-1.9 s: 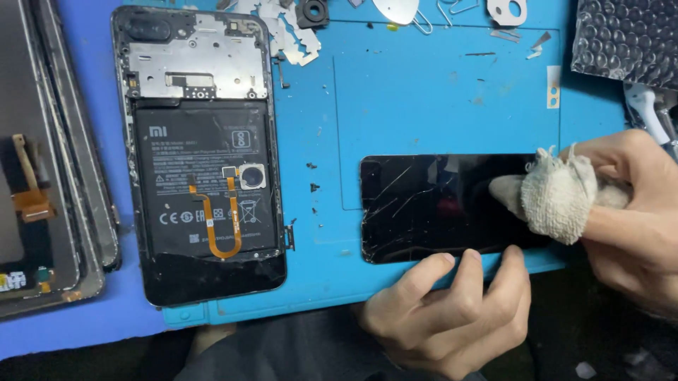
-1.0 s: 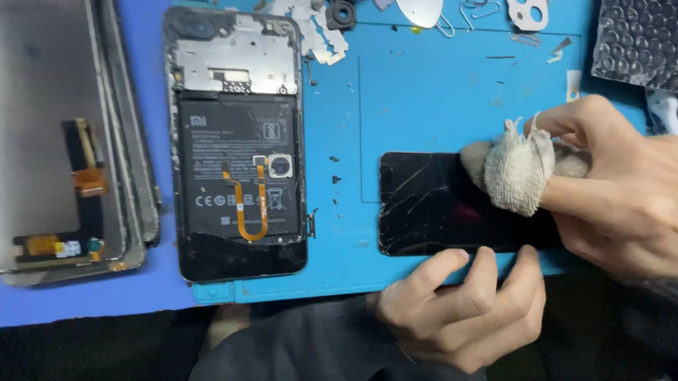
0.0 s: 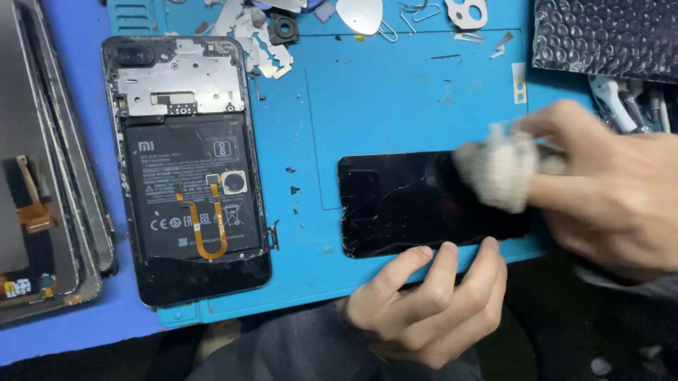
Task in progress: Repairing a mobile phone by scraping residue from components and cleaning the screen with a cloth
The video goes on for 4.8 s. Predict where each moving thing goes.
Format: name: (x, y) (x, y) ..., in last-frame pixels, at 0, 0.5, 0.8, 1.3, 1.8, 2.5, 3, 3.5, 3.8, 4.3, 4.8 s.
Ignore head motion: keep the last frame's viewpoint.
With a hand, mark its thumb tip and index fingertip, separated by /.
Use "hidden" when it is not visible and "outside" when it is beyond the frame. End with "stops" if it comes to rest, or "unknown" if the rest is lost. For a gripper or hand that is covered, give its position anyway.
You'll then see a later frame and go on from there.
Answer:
off-white cleaning cloth: (500, 169) (462, 193) (466, 204) (546, 226) (537, 236) (534, 233) (571, 233) (565, 219) (560, 196) (538, 194) (496, 201)
left hand: (491, 295)/(498, 267) (493, 295)/(497, 265) (497, 304)/(502, 270) (499, 306)/(505, 277) (499, 302)/(505, 280) (506, 311)/(500, 283) (504, 297)/(496, 280) (499, 300)/(497, 278) (498, 296)/(495, 277) (493, 289)/(489, 282) (483, 305)/(483, 299)
right hand: (547, 180)/(497, 179) (531, 198)/(474, 191) (536, 214)/(475, 200) (591, 250)/(514, 223) (585, 240)/(519, 240) (598, 251)/(524, 243) (607, 247)/(540, 231) (558, 226)/(566, 233) (589, 231)/(523, 205) (573, 224)/(514, 204) (537, 221)/(492, 216)

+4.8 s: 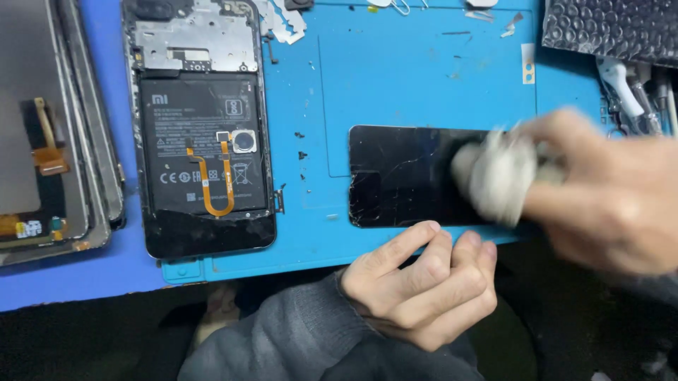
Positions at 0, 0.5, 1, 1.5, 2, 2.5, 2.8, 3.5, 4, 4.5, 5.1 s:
off-white cleaning cloth: (498, 177) (477, 205) (453, 227) (478, 132) (438, 182) (420, 226) (444, 133) (451, 149) (468, 145) (483, 148) (472, 141)
left hand: (485, 260)/(484, 260) (406, 250)/(408, 219) (375, 237)/(384, 234) (367, 242)/(378, 246) (363, 249)/(375, 254) (361, 246)/(376, 252) (357, 249)/(374, 249) (358, 242)/(373, 250) (361, 252)/(385, 237) (374, 230)/(395, 213) (379, 227)/(396, 207)
right hand: (538, 196)/(494, 191) (520, 201)/(462, 192) (506, 200)/(434, 193) (514, 181)/(445, 158) (469, 189)/(431, 178) (452, 197)/(413, 195) (477, 153)/(421, 156) (523, 151)/(433, 150) (520, 147)/(457, 147) (488, 158)/(486, 127) (520, 137)/(428, 141)

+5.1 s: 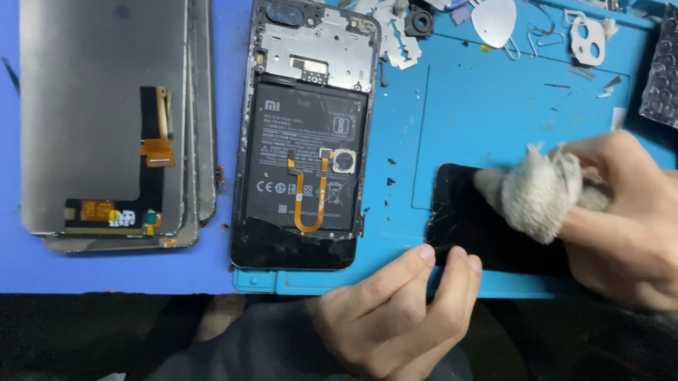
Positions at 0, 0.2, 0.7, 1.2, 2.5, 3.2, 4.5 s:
off-white cleaning cloth: (538, 195) (550, 205) (537, 192) (524, 194) (510, 210) (502, 191) (528, 184)
left hand: (470, 281)/(476, 257) (468, 282)/(477, 259) (461, 285)/(472, 260) (461, 290)/(475, 263) (465, 280)/(469, 267) (456, 281)/(466, 267) (459, 279)/(467, 263)
right hand: (588, 201)/(493, 185) (530, 217)/(538, 187) (545, 210)/(503, 192) (565, 208)/(503, 200) (563, 212)/(498, 212) (542, 204)/(473, 195) (523, 189)/(516, 171)

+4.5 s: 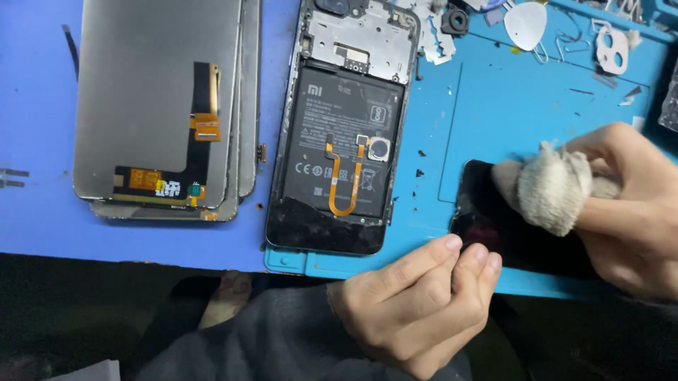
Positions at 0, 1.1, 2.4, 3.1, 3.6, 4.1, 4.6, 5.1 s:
off-white cleaning cloth: (552, 189) (541, 184) (529, 199) (513, 213) (513, 236) (535, 295) (498, 259) (531, 212)
left hand: (494, 270)/(499, 257) (495, 277)/(500, 265) (451, 339)/(478, 300) (451, 350)/(472, 304) (454, 359)/(469, 351) (453, 358)/(450, 337) (469, 335)/(455, 321) (462, 323)/(444, 319)
right hand: (547, 194)/(540, 177) (578, 203)/(502, 188) (572, 225)/(499, 213) (556, 235)/(499, 217) (561, 248)/(507, 225) (530, 287)/(547, 258) (540, 269)/(500, 241) (563, 254)/(513, 218)

